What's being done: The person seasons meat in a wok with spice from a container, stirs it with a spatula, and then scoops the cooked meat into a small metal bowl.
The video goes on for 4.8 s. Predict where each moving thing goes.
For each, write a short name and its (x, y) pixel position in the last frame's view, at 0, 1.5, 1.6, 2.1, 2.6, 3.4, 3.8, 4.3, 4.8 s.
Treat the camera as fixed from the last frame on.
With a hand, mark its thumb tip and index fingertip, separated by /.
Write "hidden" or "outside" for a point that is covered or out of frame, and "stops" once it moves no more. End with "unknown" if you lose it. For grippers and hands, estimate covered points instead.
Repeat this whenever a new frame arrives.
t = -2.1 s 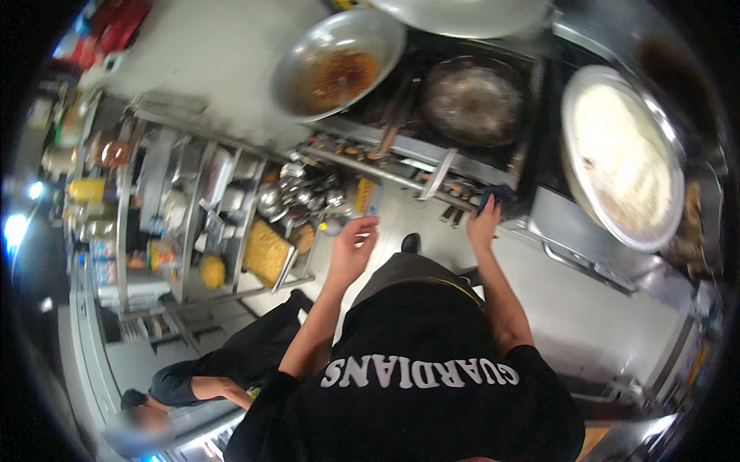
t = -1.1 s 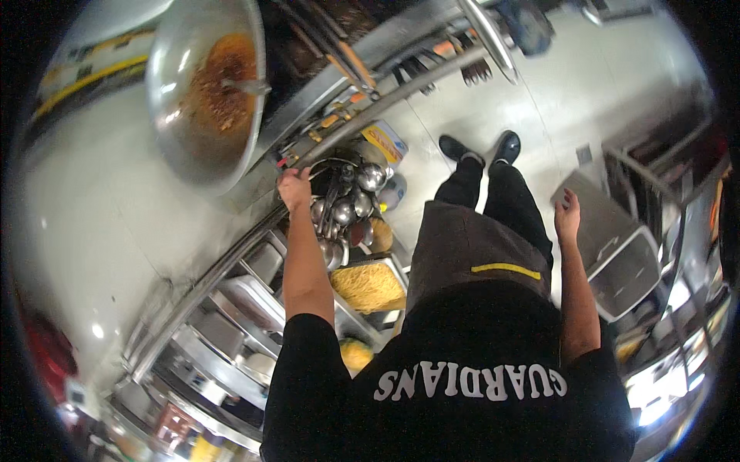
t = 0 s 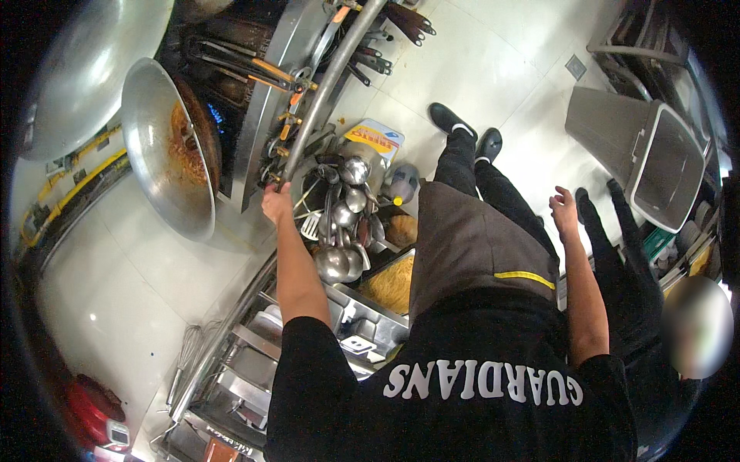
green and silver seasoning pouch: hidden hidden hidden hidden hidden (654, 198) (690, 229) hidden hidden
left hand: (288, 183)/(274, 188) outside unknown

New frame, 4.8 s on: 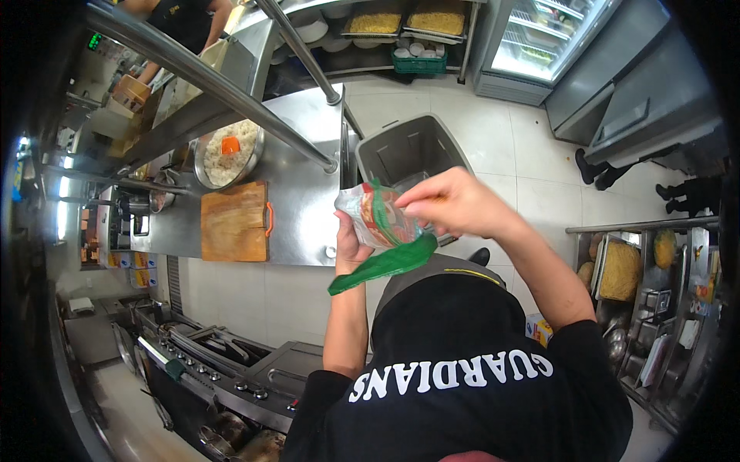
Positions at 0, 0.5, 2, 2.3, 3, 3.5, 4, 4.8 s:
green and silver seasoning pouch: (379, 219) (415, 224) (366, 220) (320, 192) (112, 69) hidden hidden hidden
handful of gold-wrapped bouillon cubes: hidden hidden (437, 214) (529, 181) (536, 231) (522, 235) (485, 248) hidden
left hand: (334, 212)/(370, 193) (392, 214)/(402, 208) (331, 218)/(354, 205) (168, 234)/(160, 214) unknown
right hand: (413, 209)/(408, 210) (417, 247)/(396, 225) (408, 217)/(408, 207) (481, 175)/(487, 170) (515, 225)/(520, 222) (512, 236)/(520, 232) (471, 249)/(477, 245) (570, 292)/(576, 288)

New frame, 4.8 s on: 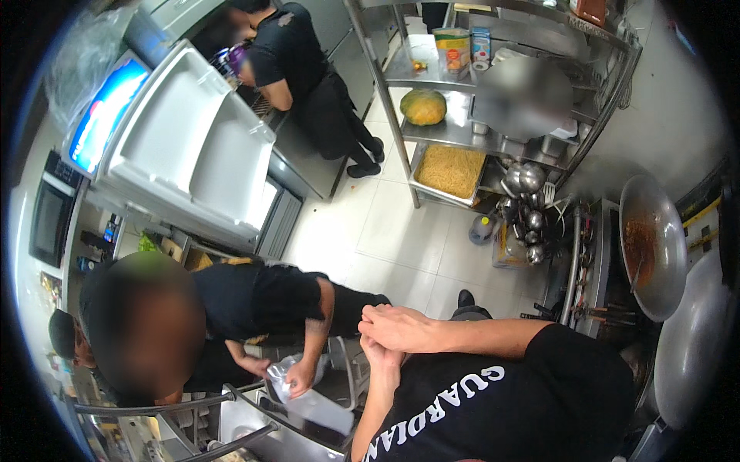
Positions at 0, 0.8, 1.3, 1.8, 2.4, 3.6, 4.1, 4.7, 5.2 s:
handful of gold-wrapped bouillon cubes: hidden (511, 174) hidden hidden (536, 84) stops
gold-wrapped bouillon cube: hidden hidden hidden hidden (414, 197) (402, 318) (411, 323) (415, 317) (423, 308)
left hand: (366, 323)/(377, 312) (521, 171)/(516, 162) (449, 124)/(455, 120) (448, 142)/(450, 140) (416, 205)/(406, 195) (404, 324)/(392, 316) (406, 340)/(401, 343) (403, 318)/(404, 320) (417, 313)/(418, 310)
right hand: (373, 340)/(374, 329) (512, 163)/(502, 166) (537, 90)/(537, 88) (530, 79)/(530, 71) (510, 99)/(507, 88) (406, 307)/(406, 307) (415, 304)/(415, 307) (421, 306)/(418, 303) (433, 295)/(437, 298)

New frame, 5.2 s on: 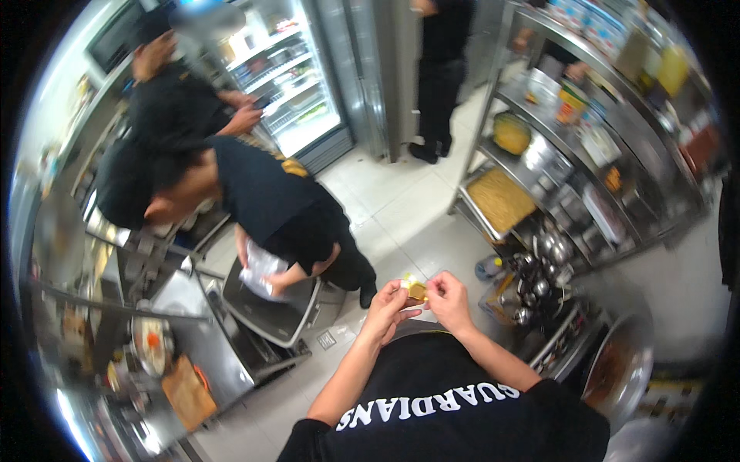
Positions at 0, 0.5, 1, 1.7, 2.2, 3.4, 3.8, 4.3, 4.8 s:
gold-wrapped bouillon cube: (415, 290) (440, 284) (490, 255) (550, 269) (553, 254) (538, 252) (500, 250) hidden hidden
gold-wrapped bouillon cube: (525, 96) (525, 96) (525, 96) (525, 96) (525, 96) hidden hidden hidden (506, 149)
left hand: (409, 290)/(410, 288) (433, 284)/(434, 281) (489, 261)/(488, 254) (549, 261)/(549, 261) (547, 250)/(550, 245) (538, 244)/(539, 242) (505, 241)/(502, 239) (456, 270)/(458, 270) (470, 256)/(466, 253)
right hand: (429, 284)/(431, 288) (448, 287)/(455, 284) (496, 263)/(500, 257) (618, 370)/(627, 372) (551, 253)/(561, 244) (632, 351)/(644, 348) (596, 186)/(599, 175) (513, 105)/(517, 104) (510, 144)/(507, 137)

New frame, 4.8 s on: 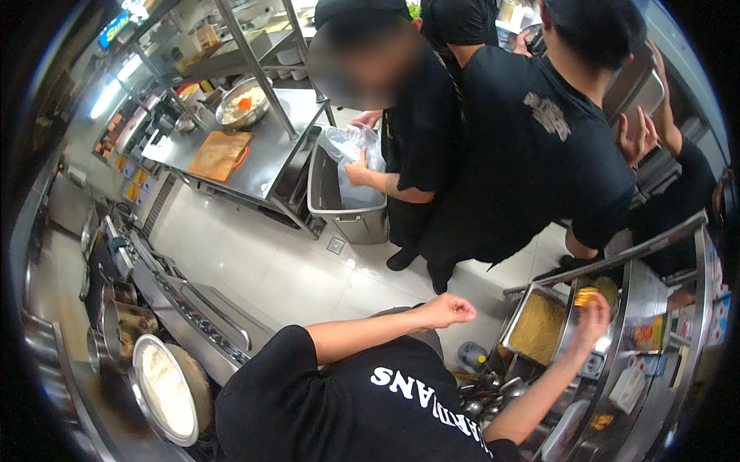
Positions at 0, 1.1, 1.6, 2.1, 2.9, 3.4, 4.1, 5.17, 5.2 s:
gold-wrapped bouillon cube: (586, 298) (350, 248) (293, 221) hidden hidden hidden hidden hidden hidden
gold-wrapped bouillon cube: hidden hidden hidden hidden hidden hidden (531, 391) (527, 369) (527, 369)
left hand: (474, 317)/(475, 313) (381, 263)/(380, 265) (324, 236)/(323, 231) (336, 222)/(323, 234) (461, 339)/(470, 336) (458, 350)/(467, 348) (524, 394)/(543, 381) (517, 368)/(526, 366) (516, 369)/(526, 366)
right hand: (593, 302)/(598, 296) (390, 277)/(396, 270) (390, 273)/(395, 267) (413, 300)/(421, 299) outside (608, 413)/(614, 410) (544, 389)/(536, 386) (528, 375)/(529, 377) (528, 376)/(530, 378)

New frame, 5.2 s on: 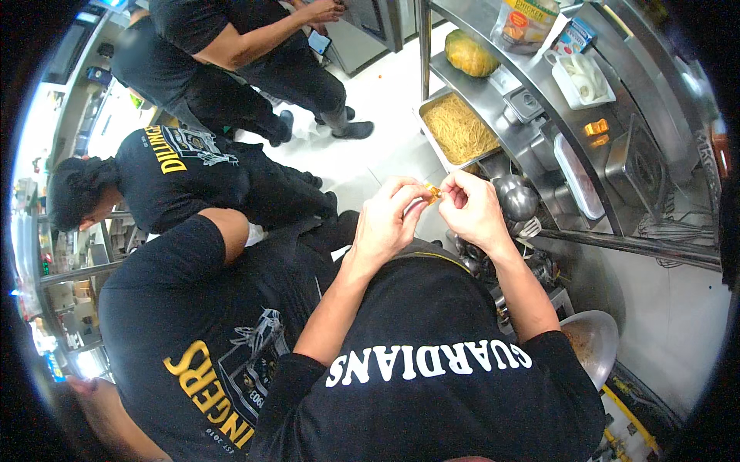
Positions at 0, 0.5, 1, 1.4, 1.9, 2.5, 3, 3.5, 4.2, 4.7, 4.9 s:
gold-wrapped bouillon cube: (432, 193) (459, 209) (466, 191) (460, 176) (449, 175) (439, 184) (433, 168) (414, 167) (406, 159) (337, 198) (326, 225)
left hand: (422, 205)/(424, 195) (433, 212)/(441, 214) (455, 192)/(451, 180) (440, 174)/(444, 166) (434, 170)/(442, 159) (429, 168)/(425, 175) (421, 155)/(421, 162) (405, 150)/(406, 156) (408, 141)/(401, 145) (336, 183)/(336, 185) (321, 208)/(321, 210)
right hand: (443, 196)/(449, 195) (477, 197)/(476, 202) (480, 198)/(482, 199) (477, 180)/(474, 179) (472, 179)/(463, 175) (460, 187)/(458, 186) (433, 187)/(440, 176) (564, 284)/(570, 277) (581, 208)/(595, 200) (596, 142)/(604, 144) (589, 138)/(601, 136)

